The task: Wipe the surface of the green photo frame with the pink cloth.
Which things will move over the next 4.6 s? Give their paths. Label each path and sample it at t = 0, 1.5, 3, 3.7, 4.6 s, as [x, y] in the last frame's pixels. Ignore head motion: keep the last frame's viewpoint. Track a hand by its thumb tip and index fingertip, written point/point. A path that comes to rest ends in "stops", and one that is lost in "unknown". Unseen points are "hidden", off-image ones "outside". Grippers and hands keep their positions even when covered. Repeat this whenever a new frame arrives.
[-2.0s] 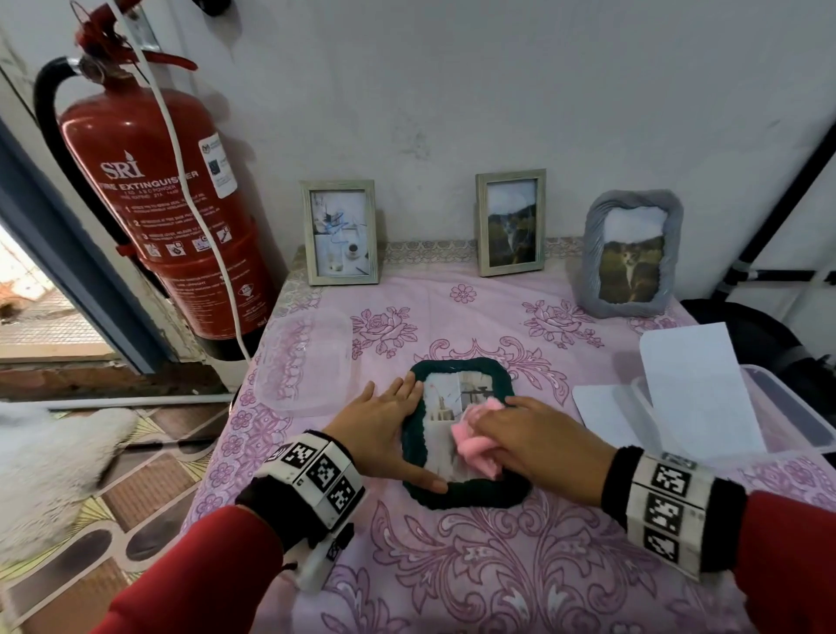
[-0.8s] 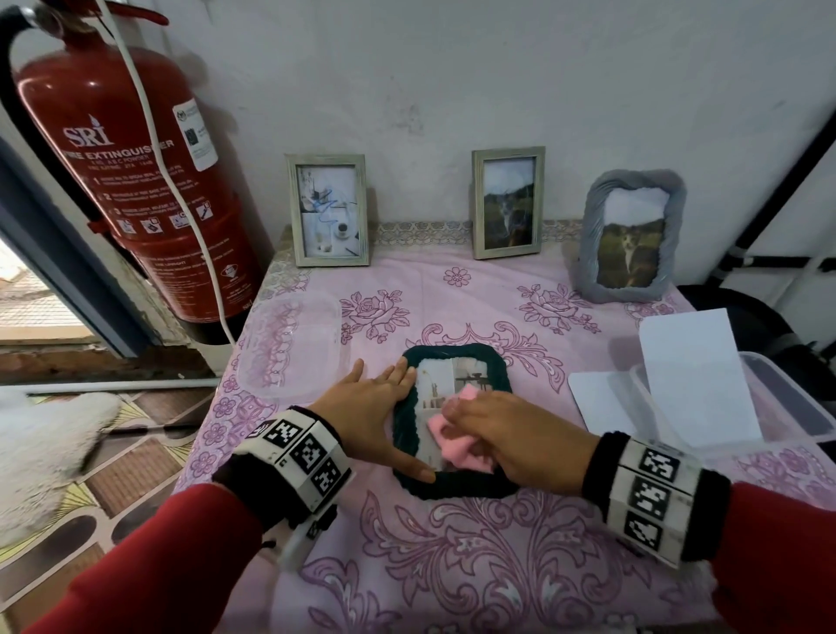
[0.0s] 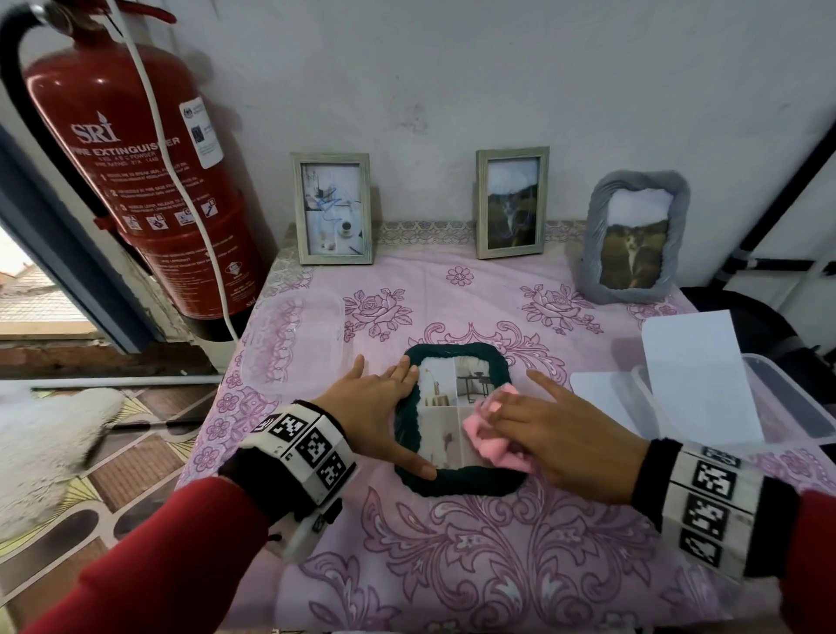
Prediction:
pink cloth: [492, 433] [466, 445] [447, 405] [309, 300] [302, 338]
left hand: [433, 472]/[420, 359] [429, 471]/[421, 361] [435, 405]/[429, 357] [310, 307]/[308, 270] [321, 354]/[330, 323]
right hand: [520, 452]/[484, 437] [474, 438]/[444, 410] [505, 404]/[502, 383] [492, 399]/[496, 386] [491, 398]/[490, 385]

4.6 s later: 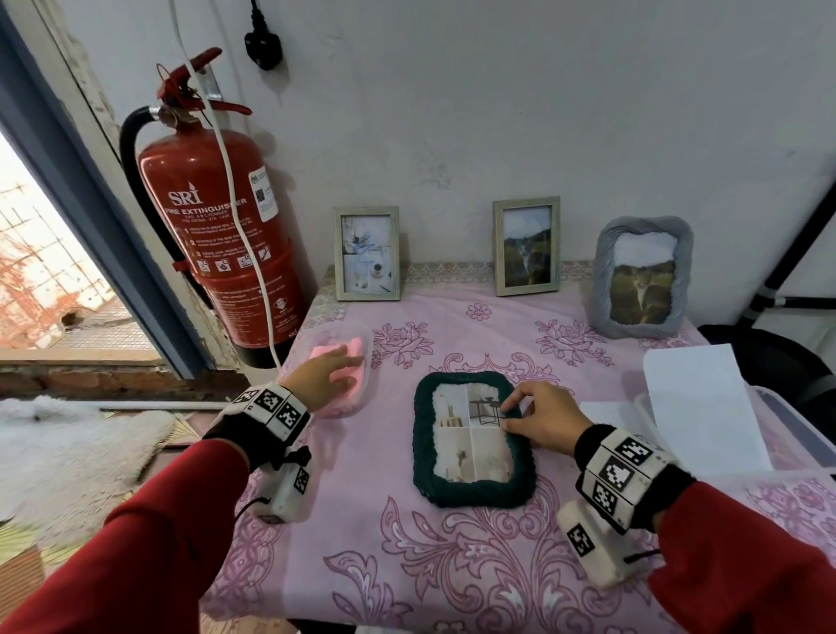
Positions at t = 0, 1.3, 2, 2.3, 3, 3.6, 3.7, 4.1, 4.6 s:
green photo frame: [470, 437] [471, 424] [478, 373] [481, 357] [454, 267] stops
left hand: [352, 377]/[360, 351] [437, 411]/[415, 383] [438, 363]/[423, 320] [441, 347]/[427, 301] [425, 264]/[413, 231] [423, 266]/[411, 235] stops
right hand: [502, 421]/[502, 409] [504, 417]/[514, 393] [505, 359]/[517, 330] [509, 351]/[518, 316] [481, 274]/[486, 243] [475, 270]/[478, 244] [475, 272]/[478, 245] [473, 274]/[483, 250] [469, 273]/[484, 251]

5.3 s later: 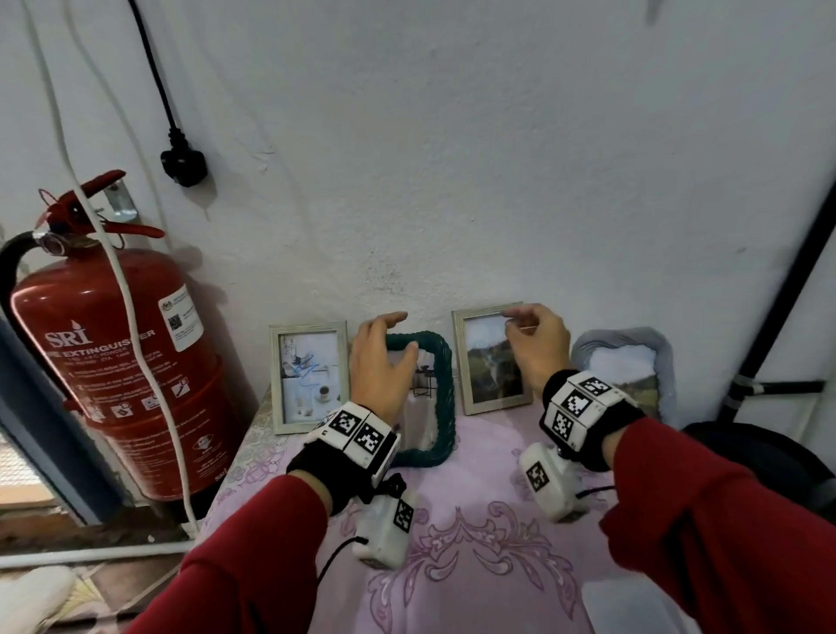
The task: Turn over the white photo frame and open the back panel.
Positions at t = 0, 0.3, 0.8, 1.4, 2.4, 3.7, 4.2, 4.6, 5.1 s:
white wooden photo frame: [492, 358] [492, 358] [496, 356] [512, 323] [527, 439] [471, 555] [465, 586] [453, 618] outside
brown back panel: hidden hidden hidden hidden hidden [496, 562] [465, 592] [454, 624] outside
cat photo with white back: [492, 358] [492, 358] [496, 356] [512, 323] [527, 439] hidden hidden hidden hidden
left hand: [414, 341]/[407, 315] [452, 306]/[449, 297] [473, 320]/[464, 305] [481, 288]/[481, 274] [443, 319]/[459, 306] [493, 581]/[466, 511] [418, 587]/[393, 539] [408, 615]/[381, 571] [393, 625]/[393, 597]
right hand: [513, 324]/[504, 312] [526, 297]/[520, 292] [516, 312]/[504, 294] [540, 276]/[528, 266] [588, 377]/[568, 371] [520, 556]/[505, 526] [510, 584]/[514, 533] [497, 620]/[497, 573] outside/[495, 595]

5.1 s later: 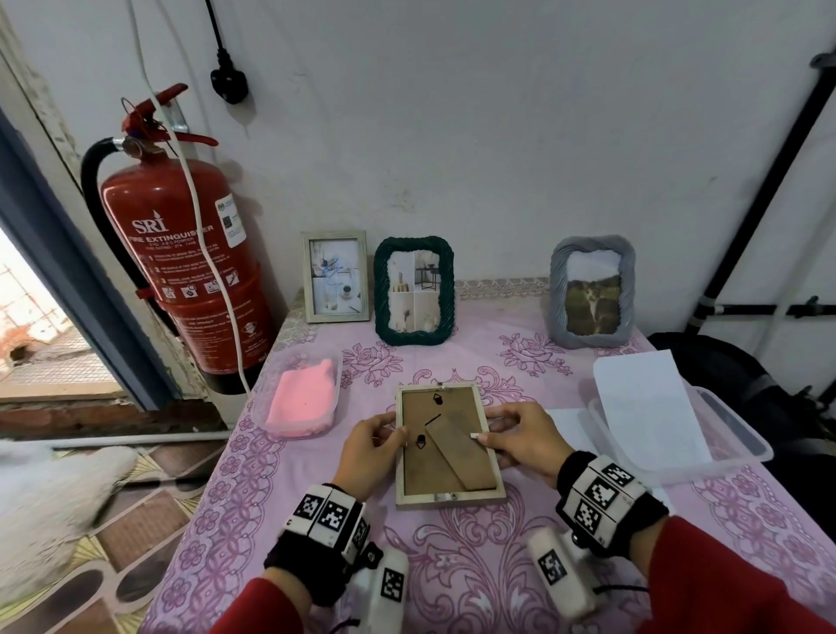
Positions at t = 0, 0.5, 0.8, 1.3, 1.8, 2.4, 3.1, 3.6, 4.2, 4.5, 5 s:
left hand: [404, 426]/[404, 415] [416, 450]/[399, 423] [414, 443]/[396, 423] [402, 432]/[394, 420] [402, 431]/[393, 418] [402, 433]/[391, 421] [439, 486]/[437, 456] [439, 505]/[437, 492] [438, 506]/[435, 497] [436, 502]/[439, 490] [410, 457]/[406, 427]
right hand: [476, 437]/[477, 416] [475, 442]/[475, 410] [473, 437]/[480, 414] [470, 429]/[487, 418] [476, 417]/[491, 411] [483, 417]/[491, 412] [455, 387]/[455, 368] [446, 394]/[450, 379] [455, 389]/[447, 385] [451, 393]/[448, 380] [434, 462]/[454, 431]

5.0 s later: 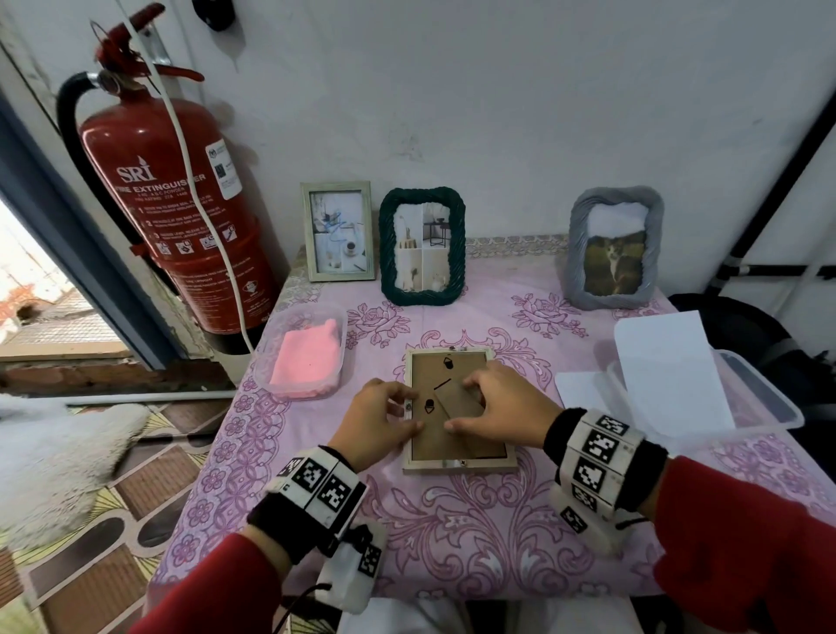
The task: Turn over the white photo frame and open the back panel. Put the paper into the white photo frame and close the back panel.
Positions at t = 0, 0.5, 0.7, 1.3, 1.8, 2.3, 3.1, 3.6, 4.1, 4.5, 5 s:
white wooden photo frame: [456, 409] [456, 409] [456, 409] [468, 411] [463, 408] [474, 410] [473, 412] [474, 412] [474, 414] stops
brown back panel: [452, 405] [455, 403] [456, 403] [430, 396] [371, 427] [366, 435] [394, 443] stops
left hand: [419, 419]/[415, 389] [429, 410]/[412, 377] [431, 409]/[416, 381] [396, 404]/[393, 371] [337, 439]/[336, 406] [334, 443]/[331, 417] [452, 453]/[442, 357] [460, 454]/[445, 356] [464, 444]/[455, 371] [461, 410]/[445, 341] [444, 390]/[434, 357]
right hand: [444, 425]/[464, 394] [449, 419]/[463, 377] [452, 416]/[464, 378] [492, 413]/[502, 374] [499, 418]/[497, 376] [512, 418]/[504, 375] [511, 418]/[503, 376] stops

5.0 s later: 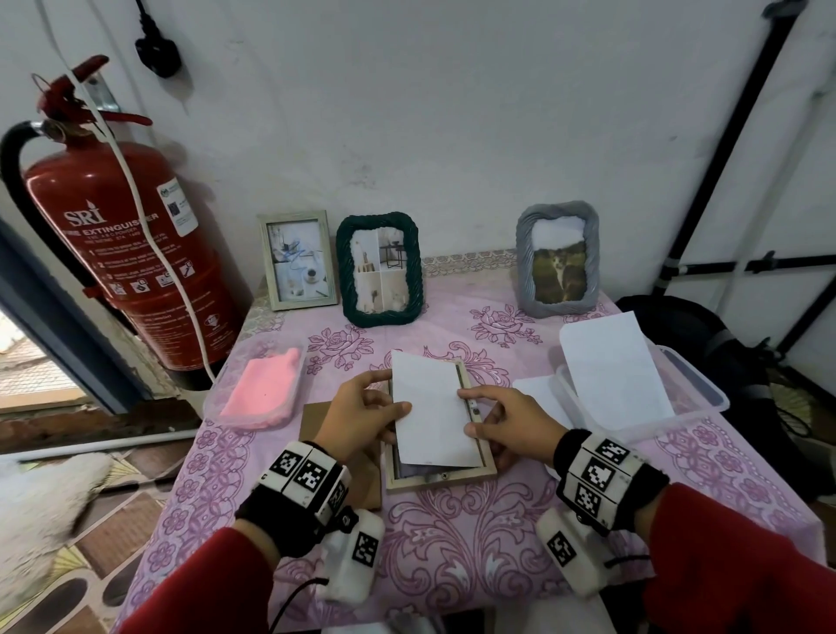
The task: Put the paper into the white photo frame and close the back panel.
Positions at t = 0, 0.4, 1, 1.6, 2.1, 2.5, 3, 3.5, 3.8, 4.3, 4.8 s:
white wooden photo frame: [438, 431] [455, 417] stops
cat photo with white back: [432, 410] [440, 374] [529, 408] [566, 430] [563, 431] [568, 446] stops
white paper with rounded corners: [615, 370] [615, 370] [615, 370] [615, 370] [615, 370] [615, 370] [620, 368] [623, 364] [625, 352] [560, 301] [455, 367]
clear plastic container: [641, 392] [641, 392] [658, 379] [655, 389] [656, 390] [656, 390] [662, 398] stops
left hand: [406, 406]/[395, 375] [408, 376]/[393, 343] [496, 404]/[481, 373] [544, 424]/[519, 390] [545, 435]/[523, 417] [541, 405]/[530, 379] [571, 356]/[557, 348] [578, 351]/[572, 347] [576, 343]/[569, 336] [510, 289]/[502, 262] [419, 352]/[417, 306]
right hand: [468, 428]/[458, 391] [527, 372]/[517, 358] [586, 396]/[582, 380] [575, 403]/[573, 388] [566, 403]/[572, 390] [594, 378]/[590, 385] [657, 367]/[656, 351] [653, 372]/[651, 356] [652, 347]/[654, 342] [594, 307]/[611, 241] [487, 358]/[486, 296]

